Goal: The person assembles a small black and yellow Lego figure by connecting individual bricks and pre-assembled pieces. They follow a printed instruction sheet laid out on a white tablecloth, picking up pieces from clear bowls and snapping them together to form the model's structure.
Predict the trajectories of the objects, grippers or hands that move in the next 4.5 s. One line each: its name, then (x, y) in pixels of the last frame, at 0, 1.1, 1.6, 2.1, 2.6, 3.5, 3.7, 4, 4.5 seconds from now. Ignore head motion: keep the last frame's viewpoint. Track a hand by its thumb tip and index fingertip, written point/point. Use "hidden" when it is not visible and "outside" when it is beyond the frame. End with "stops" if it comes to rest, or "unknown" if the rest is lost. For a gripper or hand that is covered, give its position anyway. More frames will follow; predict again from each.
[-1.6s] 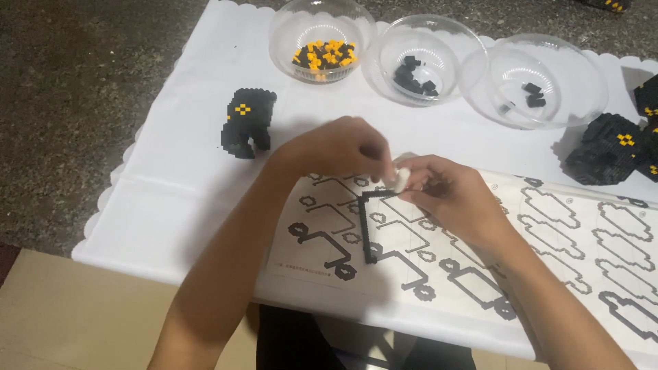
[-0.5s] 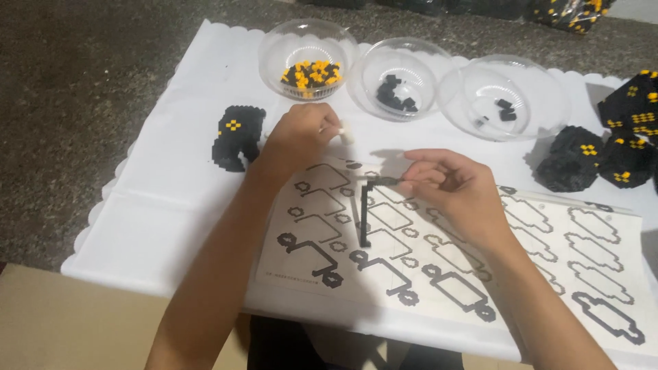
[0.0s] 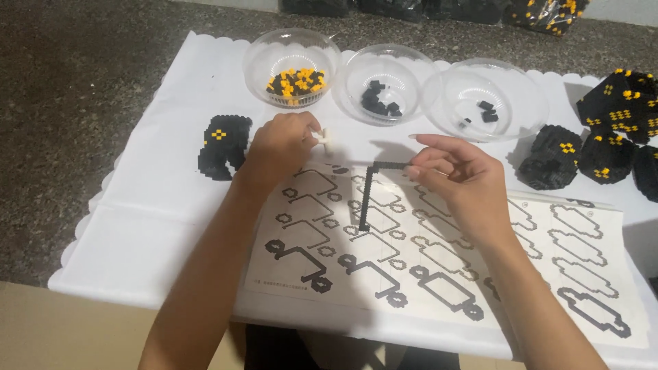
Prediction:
black L-shaped brick assembly: (368, 185) (372, 181) (371, 187) (368, 182) (362, 178) (293, 114) (294, 119) (291, 126) (293, 131)
small white plastic hammer: (321, 138) hidden (294, 135) stops
left hand: (309, 139)/(316, 128) (325, 130)/(334, 124) (383, 174)/(395, 153) (381, 167)/(391, 147) (375, 158)/(388, 141) (301, 74)/(303, 66) (308, 81)/(309, 72) (312, 89)/(313, 83) (322, 99)/(318, 86)
right hand: (410, 178)/(418, 139) (414, 175)/(424, 138) (411, 173)/(417, 140) (408, 173)/(413, 143) (407, 172)/(411, 143) (367, 208)/(357, 189) (364, 210)/(357, 190) (363, 219)/(352, 197) (365, 225)/(352, 205)

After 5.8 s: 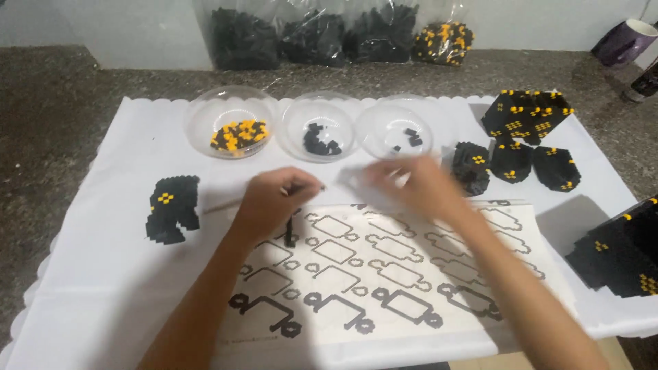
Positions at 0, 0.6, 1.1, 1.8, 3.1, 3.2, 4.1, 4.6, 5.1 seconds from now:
black L-shaped brick assembly: (290, 221) (289, 221) (248, 193) (247, 190) (237, 193) (235, 198) (254, 211) (297, 226) (305, 230)
small black brick: (415, 141) (415, 141) (415, 141) (413, 138) (375, 157) (365, 184) (348, 195) (344, 202) (346, 203)
left hand: (318, 189)/(318, 181) (316, 187)/(316, 181) (259, 152)/(265, 147) (257, 149)/(259, 141) (255, 158)/(259, 155) (260, 164)/(267, 163) (282, 181)/(287, 179) (326, 199)/(327, 190) (334, 205)/(335, 196)
right hand: (371, 183)/(365, 176) (414, 134)/(411, 131) (420, 139)/(413, 146) (420, 134)/(414, 133) (391, 159)/(384, 165) (379, 189)/(369, 179) (360, 201)/(351, 188) (351, 211)/(341, 190) (354, 210)/(348, 188)

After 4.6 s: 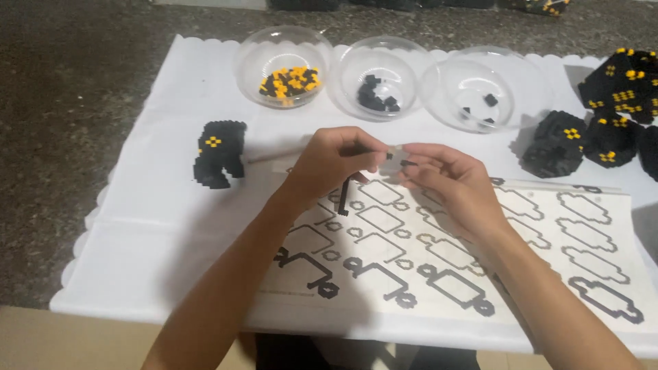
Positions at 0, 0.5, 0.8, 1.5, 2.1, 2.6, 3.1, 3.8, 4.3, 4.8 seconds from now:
black L-shaped brick assembly: (347, 185) (355, 191) (354, 191) (354, 190) (355, 189) (355, 190) (353, 190) (354, 201) (354, 203) (345, 212)
small white plastic hammer: (288, 154) (288, 154) (288, 154) (288, 154) (288, 154) (288, 154) (288, 154) (311, 145) (311, 143) (320, 119)
small black brick: (406, 163) (408, 164) (407, 164) (407, 166) (407, 165) (406, 163) (405, 165) (382, 189) (382, 189) hidden
left hand: (383, 159)/(385, 149) (392, 167)/(393, 157) (392, 168)/(391, 157) (390, 167)/(392, 158) (394, 166)/(392, 158) (393, 165)/(392, 158) (395, 166)/(395, 151) (313, 132)/(319, 127) (310, 146)/(315, 131) (319, 117)/(324, 112)
right hand: (410, 175)/(400, 152) (413, 175)/(409, 149) (414, 175)/(409, 149) (410, 179)/(407, 149) (411, 177)/(409, 149) (410, 175)/(406, 148) (411, 176)/(404, 148) (385, 194)/(379, 182) (387, 188)/(384, 183) (391, 193)/(386, 187)

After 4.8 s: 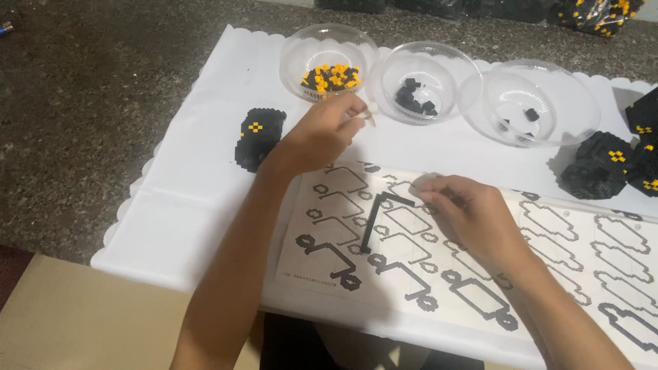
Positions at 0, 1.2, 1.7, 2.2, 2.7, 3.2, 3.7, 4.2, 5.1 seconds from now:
black L-shaped brick assembly: (374, 210) (375, 216) (374, 215) (374, 216) (374, 216) (374, 217) (375, 217) (371, 220) (370, 224)
small white plastic hammer: (367, 114) (412, 173) (412, 173) (412, 174) (412, 174) (413, 175) (413, 175) (417, 178) (420, 175)
left hand: (359, 114)/(363, 110) (407, 193)/(405, 183) (407, 194)/(405, 185) (407, 194)/(404, 183) (408, 195)/(406, 184) (406, 198)/(407, 187) (406, 198)/(409, 187) (406, 201)/(408, 191) (410, 199)/(414, 189)
right hand: (423, 195)/(418, 190) (432, 210)/(426, 193) (429, 213)/(428, 197) (428, 217)/(428, 198) (430, 215)/(432, 195) (428, 215)/(429, 195) (428, 215)/(426, 193) (430, 212)/(430, 199) (427, 213)/(429, 199)

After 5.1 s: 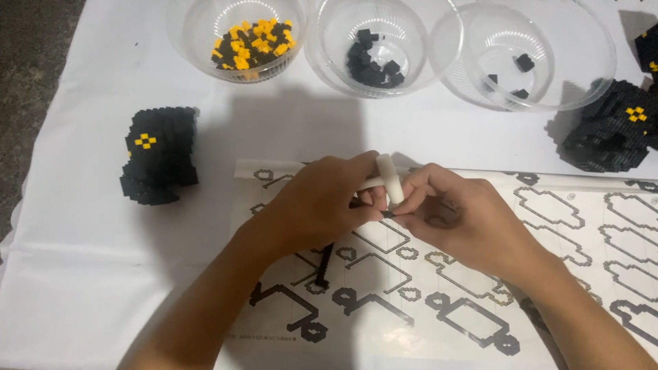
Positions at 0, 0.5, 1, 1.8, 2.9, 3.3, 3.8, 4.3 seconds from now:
black L-shaped brick assembly: (328, 250) (332, 249) (332, 248) (334, 240) (334, 245) (335, 234) stops
small white plastic hammer: (383, 180) (383, 182) (383, 182) (378, 173) (394, 211) (357, 204) (345, 213) (352, 211)
left hand: (375, 209)/(379, 196) (380, 206)/(378, 198) (374, 208)/(380, 198) (380, 220)/(381, 195) (372, 211)/(365, 224) (362, 206)/(329, 217) (343, 218)/(330, 223) (344, 218)/(335, 222)

